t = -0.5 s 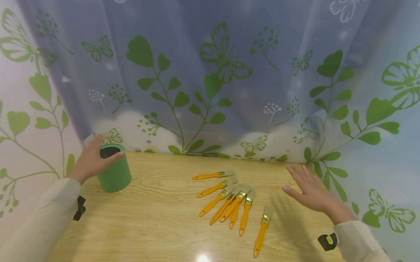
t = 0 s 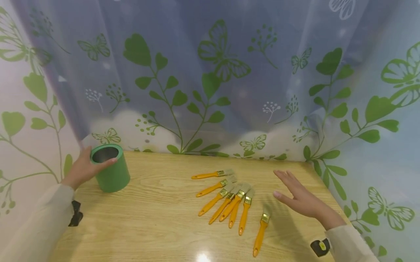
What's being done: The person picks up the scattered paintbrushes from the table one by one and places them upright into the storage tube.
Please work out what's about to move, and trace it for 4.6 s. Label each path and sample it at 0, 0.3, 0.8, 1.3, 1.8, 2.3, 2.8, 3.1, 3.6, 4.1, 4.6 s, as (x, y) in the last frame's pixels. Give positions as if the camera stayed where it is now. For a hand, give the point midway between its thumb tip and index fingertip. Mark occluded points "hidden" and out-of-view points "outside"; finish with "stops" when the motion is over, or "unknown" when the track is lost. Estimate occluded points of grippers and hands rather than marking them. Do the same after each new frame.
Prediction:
green cylindrical storage tube: (111, 168) (111, 168) (120, 170) (144, 179) (158, 190) (171, 202) (171, 202) (171, 202) (171, 202) (171, 202) (172, 199)
left hand: (109, 151) (110, 153) (120, 156) (145, 165) (157, 175) (170, 187) stops

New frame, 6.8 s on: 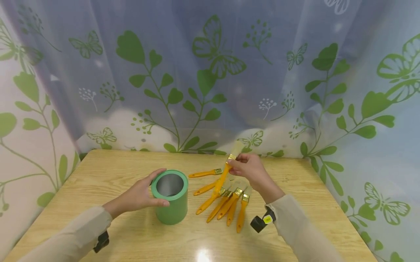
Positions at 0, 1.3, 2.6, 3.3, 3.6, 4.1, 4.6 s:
orange-handled paintbrush: (228, 167) (183, 172) (177, 185) stops
orange-handled paintbrush: (243, 208) (243, 208) (243, 208) (243, 208) (243, 208) (247, 211) (253, 208)
right hand: (228, 161) (186, 164) (227, 171) (248, 190) (244, 193) (246, 197) (252, 195)

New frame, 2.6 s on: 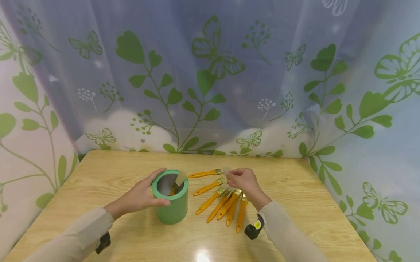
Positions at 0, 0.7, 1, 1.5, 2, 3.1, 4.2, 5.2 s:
orange-handled paintbrush: (242, 209) (242, 209) (243, 208) (246, 210) (252, 208) (213, 166) (178, 178) (176, 185)
right hand: (226, 171) (247, 190) (244, 193) (245, 197) (252, 195) (216, 156) (183, 171) (227, 167)

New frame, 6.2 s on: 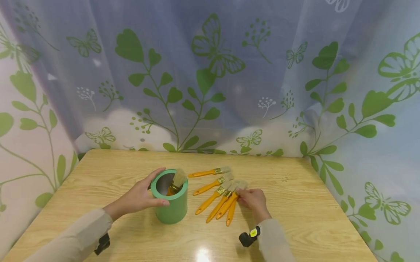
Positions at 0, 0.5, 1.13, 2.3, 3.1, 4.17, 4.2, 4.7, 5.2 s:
orange-handled paintbrush: (231, 200) (231, 200) (236, 199) (210, 165) (190, 168) (175, 183) (175, 183) (175, 183) hidden
right hand: (237, 189) (236, 190) (240, 186) (218, 157) (197, 160) (206, 170) (208, 170) (232, 172) (238, 183)

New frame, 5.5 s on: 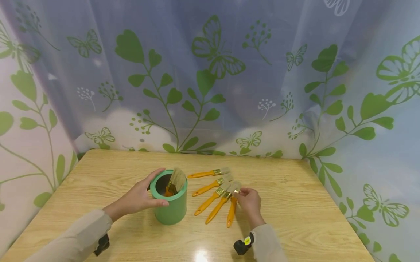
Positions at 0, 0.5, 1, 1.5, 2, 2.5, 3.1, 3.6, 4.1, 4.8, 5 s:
orange-handled paintbrush: (233, 205) (235, 204) (239, 204) (245, 201) (243, 191) (230, 184) (211, 170) (188, 171) (177, 178) (173, 183) (173, 183)
right hand: (236, 188) (235, 192) (239, 195) (244, 190) (242, 179) (233, 173) (214, 164) (192, 166) (181, 173) (198, 168) (210, 169)

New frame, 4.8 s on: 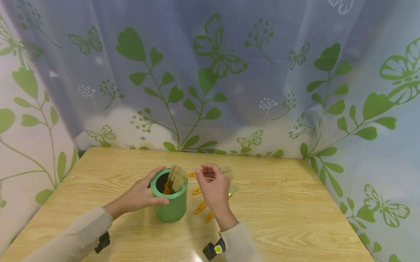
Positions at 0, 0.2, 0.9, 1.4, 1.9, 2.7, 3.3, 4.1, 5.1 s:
orange-handled paintbrush: (211, 215) (211, 215) (211, 215) (223, 203) (227, 205) (232, 202) hidden (187, 175) (174, 182)
right hand: (199, 167) (211, 168) (231, 184) (226, 192) (228, 194) (233, 187) (228, 163) (190, 167) (180, 174)

